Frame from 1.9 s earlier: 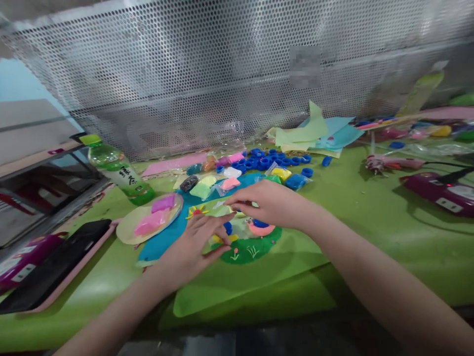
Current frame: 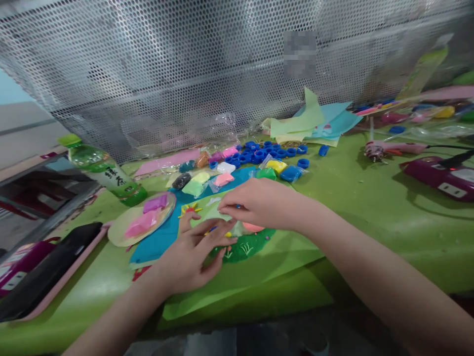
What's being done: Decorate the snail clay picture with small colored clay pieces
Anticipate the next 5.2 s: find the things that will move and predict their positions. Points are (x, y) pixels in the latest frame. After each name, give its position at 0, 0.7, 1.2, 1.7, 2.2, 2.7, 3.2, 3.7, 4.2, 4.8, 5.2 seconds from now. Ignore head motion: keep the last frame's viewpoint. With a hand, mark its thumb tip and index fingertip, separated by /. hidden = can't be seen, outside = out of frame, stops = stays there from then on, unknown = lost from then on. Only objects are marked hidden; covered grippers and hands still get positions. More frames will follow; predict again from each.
left hand: (215, 244)/(232, 218) (180, 234)/(176, 210) (173, 229)/(170, 221) (205, 208)/(195, 179) (190, 204)/(178, 192) (182, 214)/(171, 187) (177, 216)/(163, 191) (168, 217)/(159, 192) (152, 210)/(145, 189) (185, 238)/(189, 227) (185, 232)/(187, 225)
right hand: (224, 207)/(233, 218) (228, 201)/(235, 210) (224, 205)/(228, 214) (211, 206)/(206, 211) (228, 180)/(230, 185) (258, 240)/(251, 241) (260, 241)/(254, 242) (272, 250)/(254, 238) (271, 252)/(254, 241) (299, 238)/(283, 229) (301, 240)/(284, 235)

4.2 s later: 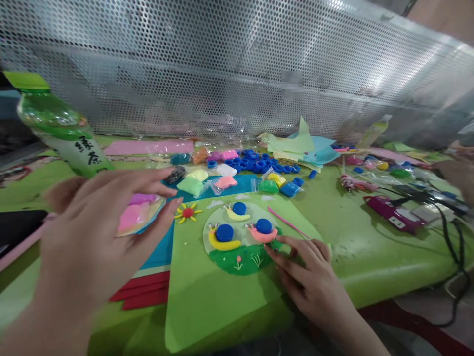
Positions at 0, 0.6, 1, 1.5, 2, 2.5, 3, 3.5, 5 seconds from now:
left hand: (171, 206)/(171, 179) (186, 243)/(189, 230) (192, 236)/(189, 228) (273, 200)/(260, 188) (264, 201)/(256, 191) (202, 158)/(203, 152) (193, 153)/(198, 150) (190, 153)/(195, 151) (192, 196)/(195, 179)
right hand: (284, 265)/(268, 252) (318, 252)/(304, 242) (321, 255)/(307, 248) (274, 219)/(264, 205) (266, 210)/(261, 212) (289, 225)/(286, 227) (290, 236)/(281, 235) (297, 246)/(283, 235) (287, 256)/(273, 235)

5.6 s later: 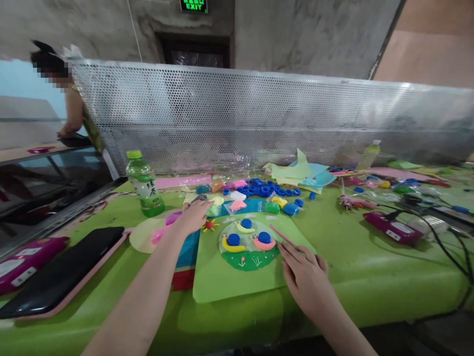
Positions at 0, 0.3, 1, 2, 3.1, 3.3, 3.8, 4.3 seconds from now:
small clear bag of salmon-pink clay: (237, 206) (237, 206) (237, 206) (237, 206) (238, 200) (236, 199) (237, 196) (238, 194)
left hand: (213, 216)/(213, 206) (210, 217)/(210, 207) (210, 212)/(208, 201) (209, 211)/(212, 198) (227, 199)/(228, 196) (225, 198)/(226, 197) (229, 197)/(220, 193) (227, 196)/(224, 188)
right hand: (287, 260)/(277, 246) (289, 264)/(279, 247) (271, 219)/(266, 215) (252, 206)/(243, 202) (244, 207)/(239, 198) (245, 204)/(237, 195) (248, 199)/(238, 190) (250, 198)/(240, 190)

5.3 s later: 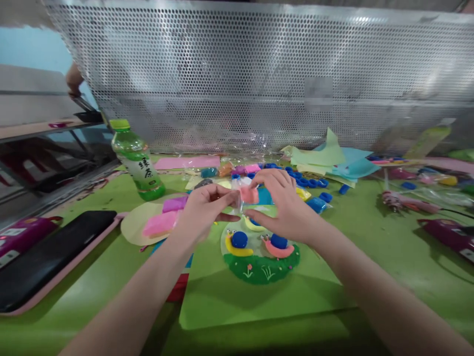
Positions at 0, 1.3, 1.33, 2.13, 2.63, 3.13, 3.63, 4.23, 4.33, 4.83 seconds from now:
small clear bag of salmon-pink clay: (248, 196) (254, 194) (254, 194) (260, 208) (267, 199) (270, 199) (270, 197) (262, 206) (262, 208) (266, 220)
left hand: (243, 192)/(235, 198) (241, 200)/(252, 193) (241, 200)/(252, 194) (244, 202)/(253, 200) (231, 181)/(234, 184) (227, 188)/(233, 192) (232, 186)/(232, 189) (234, 187)/(236, 203) (243, 191)/(236, 210) (252, 201)/(240, 218)
right hand: (246, 209)/(250, 189) (250, 201)/(261, 210) (250, 202)/(261, 211) (253, 195)/(249, 197) (262, 184)/(259, 190) (263, 186)/(262, 192) (264, 183)/(265, 188) (255, 192)/(259, 196) (254, 192)/(259, 196) (252, 195)/(260, 207)

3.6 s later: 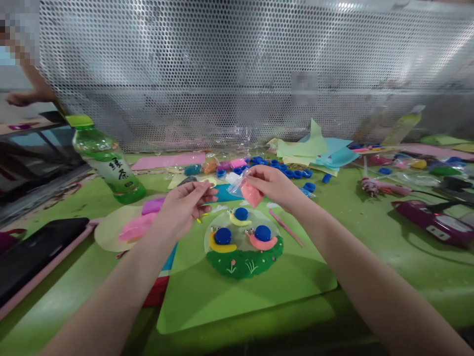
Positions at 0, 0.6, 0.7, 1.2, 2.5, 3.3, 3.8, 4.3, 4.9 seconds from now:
small clear bag of salmon-pink clay: (250, 192) (242, 201) (243, 203) (245, 215) (243, 213) (234, 184) stops
left hand: (211, 183)/(211, 186) (212, 185)/(216, 200) (221, 188)/(215, 207) (230, 197)/(218, 216) (228, 192)/(217, 215) (226, 191)/(223, 193) (228, 188)/(226, 201) (229, 194)/(230, 195) (226, 192)/(226, 193)
right hand: (244, 179)/(245, 183) (232, 188)/(238, 192) (231, 188)/(237, 192) (227, 191)/(238, 204) (235, 184)/(247, 202) (241, 185)/(236, 184) (228, 198)/(223, 197) (233, 193)/(227, 194) (236, 190)/(230, 192)

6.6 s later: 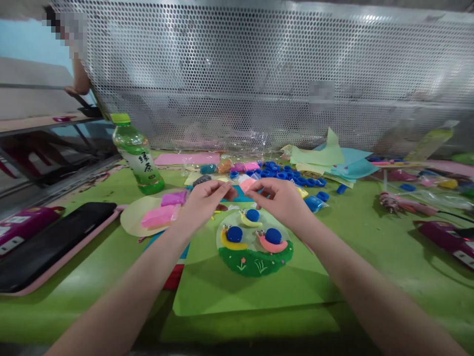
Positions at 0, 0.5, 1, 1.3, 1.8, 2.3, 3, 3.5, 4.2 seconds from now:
left hand: (233, 183)/(234, 193) (230, 185)/(230, 187) (222, 181)/(224, 191) (225, 187)/(226, 190) (215, 177)/(220, 187) (219, 181)/(210, 197) (220, 182)/(214, 197) stops
right hand: (248, 193)/(250, 198) (244, 205)/(241, 207) (238, 217)/(238, 221) (234, 222)/(235, 227) (229, 233)/(226, 234) (223, 252)/(219, 257) (223, 252)/(219, 252) (222, 251)/(223, 254) (230, 251)/(209, 244)

